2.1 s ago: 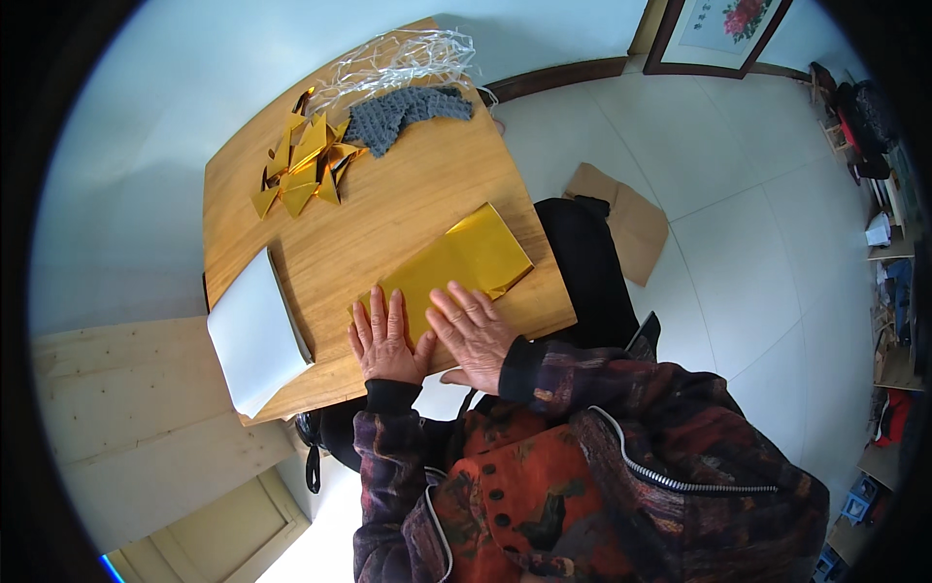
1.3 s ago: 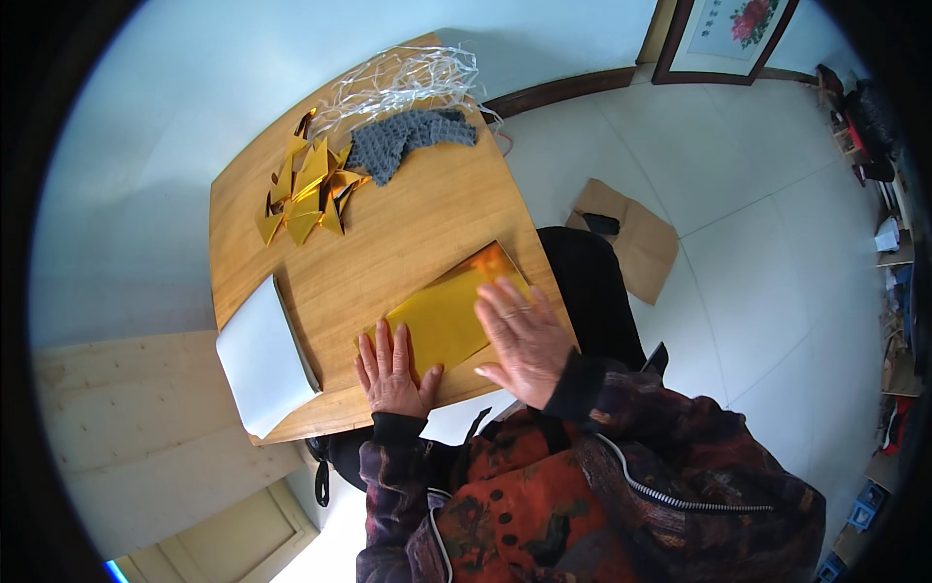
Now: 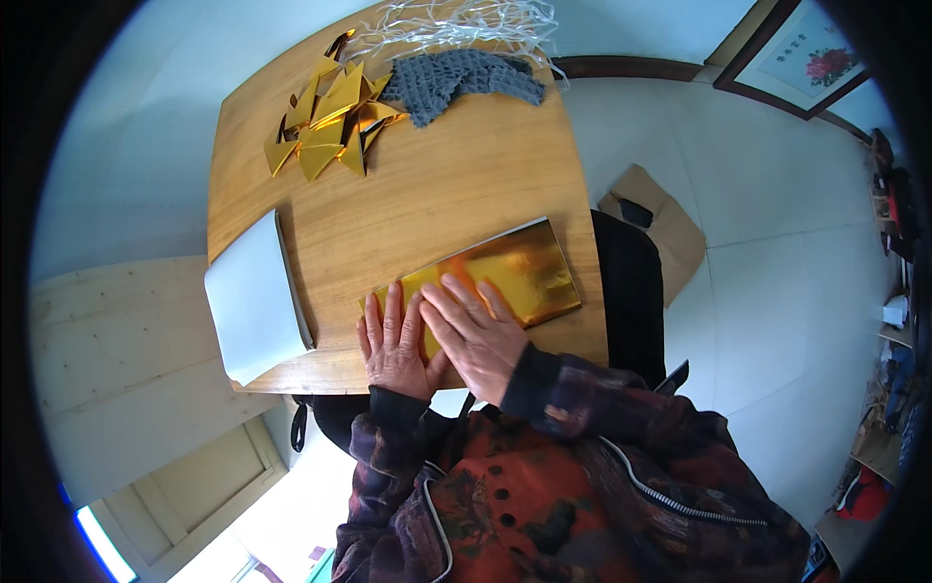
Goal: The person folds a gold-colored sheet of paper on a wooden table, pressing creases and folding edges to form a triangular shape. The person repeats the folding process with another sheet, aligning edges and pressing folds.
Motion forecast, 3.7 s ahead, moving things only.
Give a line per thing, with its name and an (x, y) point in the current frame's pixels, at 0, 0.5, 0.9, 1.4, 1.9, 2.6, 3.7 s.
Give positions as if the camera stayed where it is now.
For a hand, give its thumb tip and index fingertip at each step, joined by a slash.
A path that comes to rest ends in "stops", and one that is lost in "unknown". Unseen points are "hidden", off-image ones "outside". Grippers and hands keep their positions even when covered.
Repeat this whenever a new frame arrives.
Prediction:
gold foil paper sheet: (469, 289) (470, 291) (474, 280) (452, 308) (441, 307) (454, 306) (451, 314)
right hand: (445, 352)/(433, 297) (506, 303)/(510, 235) (517, 297)/(527, 228) (529, 339)/(529, 292) (501, 346)/(481, 310) (504, 357)/(489, 307) (456, 395)/(441, 335)

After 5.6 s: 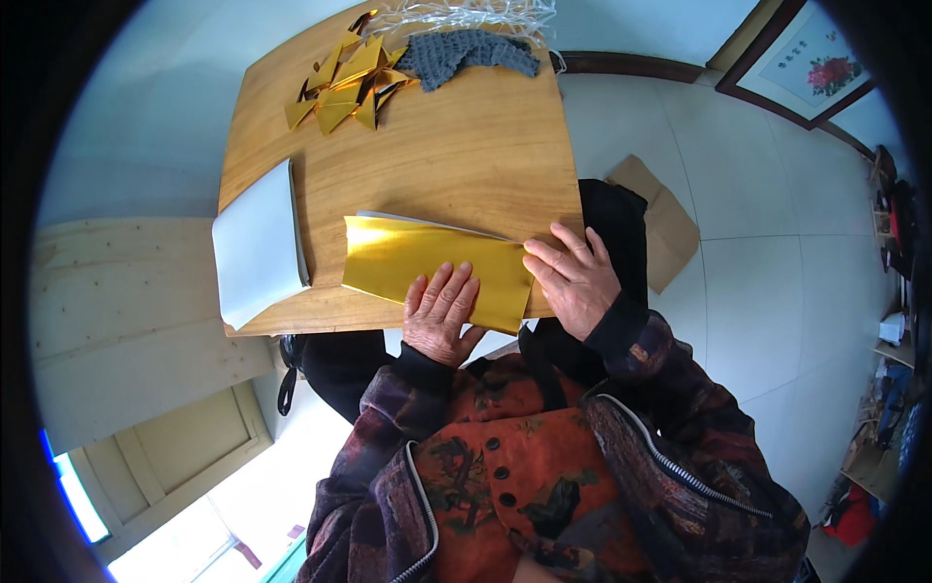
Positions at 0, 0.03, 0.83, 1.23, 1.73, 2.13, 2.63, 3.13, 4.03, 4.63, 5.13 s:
gold foil paper sheet: (437, 265) (436, 265) (428, 257) (427, 256) (429, 260) (430, 259) (429, 259) (431, 257) (430, 258) (434, 253) (427, 247)
left hand: (481, 321)/(475, 277) (478, 320)/(475, 280) (452, 279)/(443, 287) (453, 282)/(441, 288) (450, 284)/(438, 289) (453, 286)/(441, 289) (452, 285)/(441, 288) (438, 294)/(445, 278) (444, 321)/(455, 294) stops
right hand: (546, 285)/(532, 260) (546, 289)/(531, 262) (536, 259)/(544, 257) (536, 259)/(547, 252) (468, 342)/(461, 280) unknown

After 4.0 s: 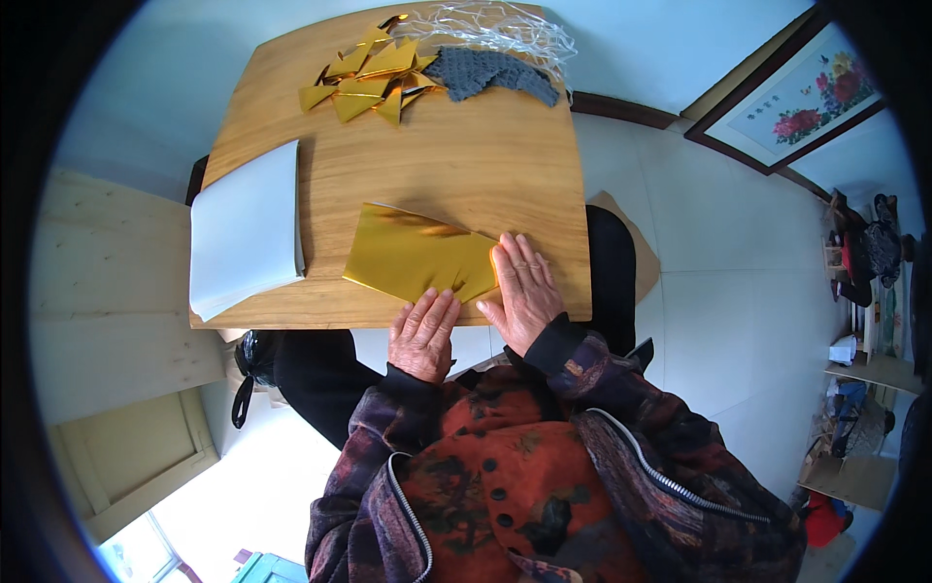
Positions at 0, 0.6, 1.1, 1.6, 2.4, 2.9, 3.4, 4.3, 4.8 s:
gold foil paper sheet: (434, 262) (437, 258) (430, 252) (430, 252) (433, 254) (449, 295) (485, 305) (501, 257) (489, 255)
left hand: (441, 328)/(456, 301) (445, 328)/(459, 302) (444, 326)/(460, 295) (438, 324)/(457, 297) (460, 302)/(455, 288) (463, 271)/(445, 241) (437, 255)/(442, 224) (438, 259)/(441, 239) (433, 253)/(438, 231)
right hand: (483, 305)/(499, 248) (568, 251)/(572, 213) (472, 311)/(464, 264) (480, 288)/(493, 233) (520, 335)/(514, 319) (488, 382)/(470, 356) (499, 272)/(496, 269) (452, 303)/(462, 233) (502, 247)/(520, 195)

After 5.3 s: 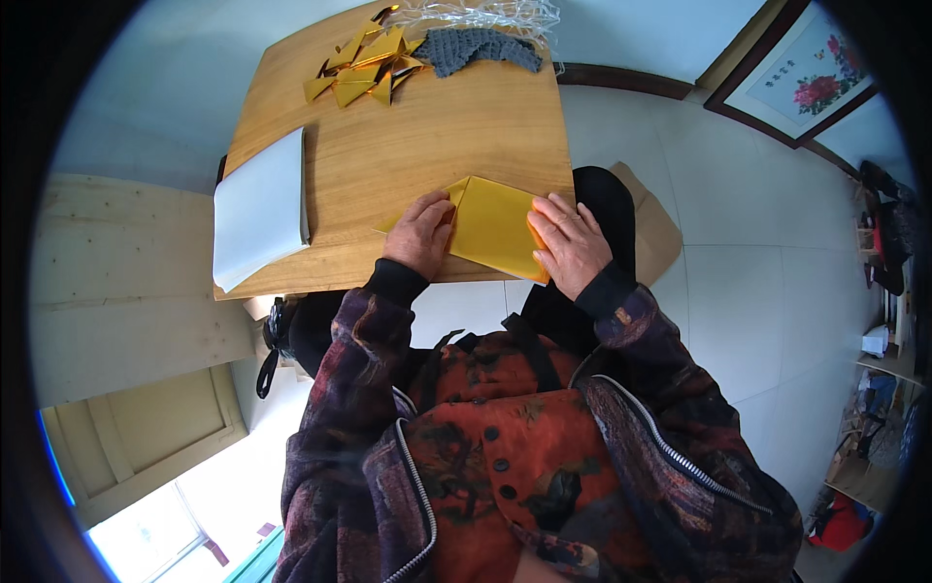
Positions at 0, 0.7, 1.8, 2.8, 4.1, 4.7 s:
left hand: (452, 233)/(455, 204) (500, 290)/(510, 234) (500, 292)/(508, 247) (489, 247)/(484, 251) (476, 234)/(466, 240) (483, 256)/(469, 255)
right hand: (538, 253)/(533, 218) (534, 263)/(531, 226) (540, 286)/(527, 255) (560, 230)/(564, 223) (494, 290)/(493, 225) (510, 281)/(511, 210)

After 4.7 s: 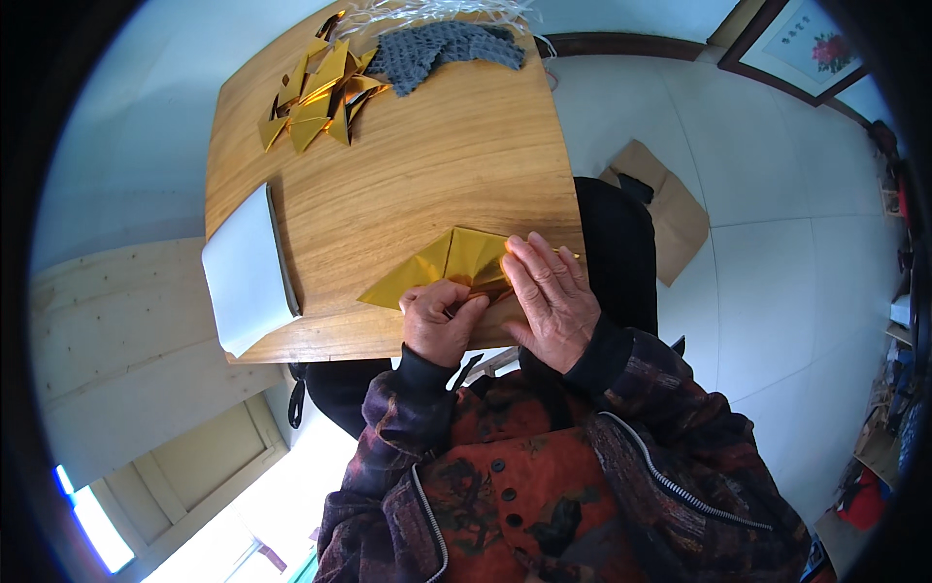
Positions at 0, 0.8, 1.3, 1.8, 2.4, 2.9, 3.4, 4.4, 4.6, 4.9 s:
left hand: (484, 304)/(468, 306) (482, 293)/(468, 303) (480, 294)/(467, 305) (481, 292)/(468, 305) (482, 289)/(470, 301) (484, 283)/(470, 291) (473, 297)/(476, 286) (479, 344)/(496, 296) (480, 339)/(497, 293) (484, 333)/(499, 288)
right hand: (517, 328)/(507, 259) (503, 336)/(496, 273) (501, 338)/(494, 273) (504, 341)/(495, 270) (503, 336)/(500, 268) (502, 330)/(497, 266) (504, 325)/(498, 264) (553, 255)/(565, 200) (573, 245)/(579, 196) (584, 232)/(573, 194)

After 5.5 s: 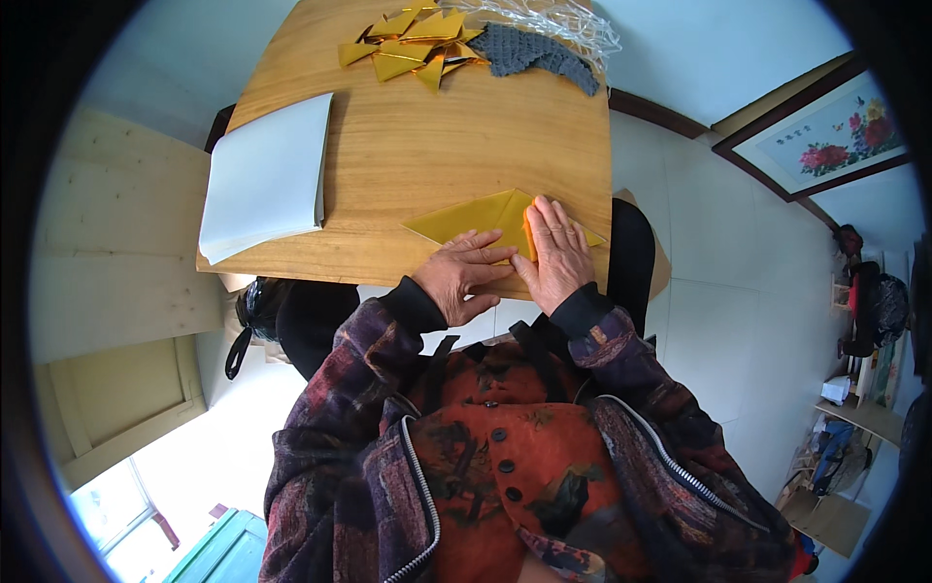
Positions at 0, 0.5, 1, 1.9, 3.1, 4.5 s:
gold foil paper sheet: (502, 223) (500, 230) (503, 220) (496, 230) (498, 233) (488, 236)
left hand: (491, 302)/(513, 271) (480, 296)/(498, 276) (483, 290)/(500, 271) (456, 219)/(451, 202) (459, 260)/(462, 248) (463, 232)/(463, 218)
right hand: (517, 257)/(534, 208) (544, 254)/(554, 209) (528, 251)/(537, 211) (537, 242)/(544, 199) (531, 282)/(524, 229) (519, 298)/(514, 235)

